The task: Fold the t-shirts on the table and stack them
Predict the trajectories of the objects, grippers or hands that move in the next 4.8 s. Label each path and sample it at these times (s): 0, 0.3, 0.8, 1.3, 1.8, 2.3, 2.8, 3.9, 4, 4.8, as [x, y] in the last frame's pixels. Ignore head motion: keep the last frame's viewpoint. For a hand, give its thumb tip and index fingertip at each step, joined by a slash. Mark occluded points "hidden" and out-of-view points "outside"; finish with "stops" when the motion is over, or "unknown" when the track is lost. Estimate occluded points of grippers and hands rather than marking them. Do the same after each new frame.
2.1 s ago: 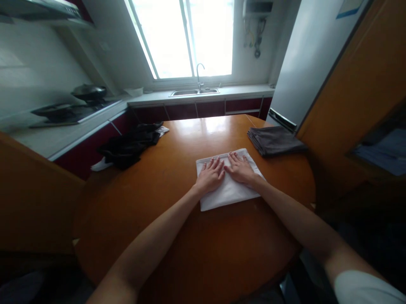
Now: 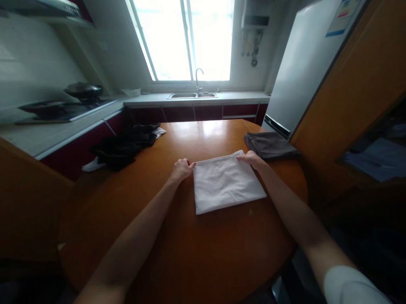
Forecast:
folded white t-shirt: [227, 181] [227, 180] [226, 179] [236, 163] [290, 146] [314, 135] [310, 113] [273, 141] [272, 140] [271, 144]
left hand: [195, 163]/[190, 166] [197, 166]/[194, 165] [201, 164]/[197, 158] [199, 149]/[193, 140] [232, 133]/[221, 126] [247, 128]/[239, 120] [276, 109]/[268, 103] [251, 130]/[246, 127] [249, 130]/[245, 127] [260, 136]/[257, 132]
right hand: [235, 159]/[241, 161] [236, 156]/[239, 155] [236, 154]/[239, 154] [257, 138]/[255, 137] [294, 130]/[294, 126] [319, 131]/[324, 127] [340, 98]/[346, 94] [277, 128]/[280, 127] [277, 129]/[281, 127] [267, 130]/[269, 128]

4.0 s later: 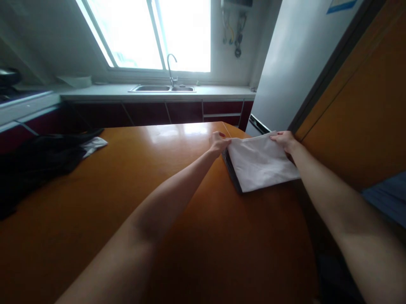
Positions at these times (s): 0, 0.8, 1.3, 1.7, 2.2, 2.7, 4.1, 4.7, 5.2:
black Nike t-shirt: [39, 157] [39, 157] [39, 157] [39, 157] [39, 157] [39, 157] [51, 167] [50, 173] [65, 176]
left hand: [230, 142]/[225, 139] [245, 152]/[241, 144] [197, 168]/[197, 159] [161, 204]/[165, 189] [137, 224]/[141, 206] [136, 229]/[140, 209] outside [24, 227]/[29, 204] [33, 224]/[34, 208]
right hand: [266, 140]/[270, 138] [254, 141]/[256, 137] [248, 156]/[250, 148] [193, 189]/[195, 176] [152, 217]/[163, 198] [156, 217]/[166, 199] [157, 217]/[168, 199] unknown

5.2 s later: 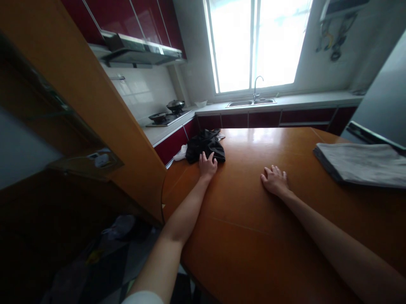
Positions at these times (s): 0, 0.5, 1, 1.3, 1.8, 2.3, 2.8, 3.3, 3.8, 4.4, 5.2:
black Nike t-shirt: [208, 147] [216, 149] [227, 150] [228, 149] [237, 150] [239, 149] [243, 150] [252, 149] [252, 149] [252, 154] [253, 156]
left hand: [214, 159]/[213, 153] [235, 170]/[238, 162] [222, 165]/[221, 157] [216, 165]/[220, 162] [235, 164]/[239, 161] [239, 172]/[240, 171] [230, 168]/[231, 161] [239, 171]/[243, 165] [229, 168]/[231, 168] [225, 166]/[227, 163] [223, 165]/[224, 162]
right hand: [262, 175]/[266, 169] [262, 174]/[266, 169] [262, 175]/[266, 169] [262, 174]/[265, 169] [260, 169]/[261, 161] [258, 171]/[259, 178] [255, 174]/[254, 168] [271, 168]/[278, 166] [259, 174]/[261, 169] [251, 176]/[248, 169] [255, 178]/[251, 181]

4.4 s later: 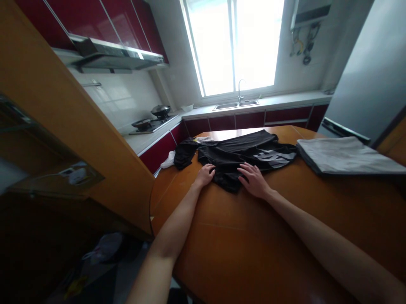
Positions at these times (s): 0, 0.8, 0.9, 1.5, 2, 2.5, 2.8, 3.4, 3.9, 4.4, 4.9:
black Nike t-shirt: [240, 155] [240, 157] [240, 158] [252, 174] [247, 175] [243, 193] [242, 192] [247, 194] [250, 195] [250, 195] [246, 195]
left hand: [215, 169]/[217, 166] [213, 169]/[214, 165] [212, 169]/[214, 166] [221, 168]/[222, 166] [216, 180]/[217, 172] [209, 201]/[209, 189] [189, 204]/[187, 195] [188, 209]/[192, 209] [212, 192]/[215, 184] [229, 234]/[238, 216] [214, 165]/[212, 160]
right hand: [240, 177]/[237, 170] [244, 179]/[240, 182] [251, 182]/[247, 186] [293, 183]/[291, 188] [270, 212]/[265, 193] [299, 214]/[289, 199] [300, 210]/[302, 195] [309, 207]/[305, 191] [314, 203]/[311, 187] [292, 268]/[275, 231] [276, 168]/[279, 161]

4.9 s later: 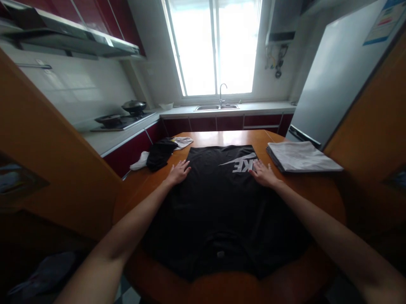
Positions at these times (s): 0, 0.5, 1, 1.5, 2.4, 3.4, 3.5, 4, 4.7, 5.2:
black Nike t-shirt: [221, 196] [221, 190] [222, 187] [222, 187] [222, 187] [222, 187] [222, 187] [222, 187] [220, 186] [219, 185]
left hand: [191, 168]/[189, 162] [195, 151]/[194, 148] [197, 149]/[193, 146] [219, 176]/[219, 166] [226, 198]/[224, 185] [208, 184]/[205, 174] [214, 188]/[212, 177] [226, 208]/[228, 190] [230, 218]/[239, 202] [229, 216]/[237, 203]
right hand: [249, 170]/[253, 163] [244, 147]/[247, 145] [243, 147]/[248, 144] [234, 168]/[230, 158] [231, 195]/[233, 183] [243, 181]/[249, 171] [241, 185]/[245, 173] [239, 190]/[243, 177] [270, 176]/[271, 174] [281, 183]/[285, 183]

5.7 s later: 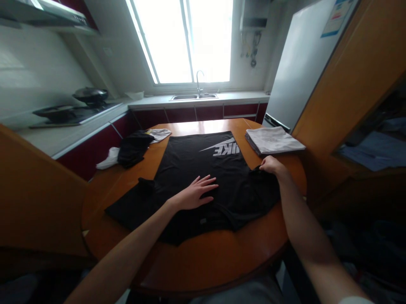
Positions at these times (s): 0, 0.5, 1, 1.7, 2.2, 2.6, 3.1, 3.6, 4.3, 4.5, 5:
right hand: [259, 171]/[261, 169] [262, 170]/[263, 170] [240, 162]/[239, 160] [242, 164]/[242, 168] [241, 162]/[242, 167] [240, 167]/[242, 170] [247, 164]/[246, 166] [247, 167]/[246, 169] [238, 167]/[242, 168] [238, 166]/[242, 167] [236, 167]/[233, 161]

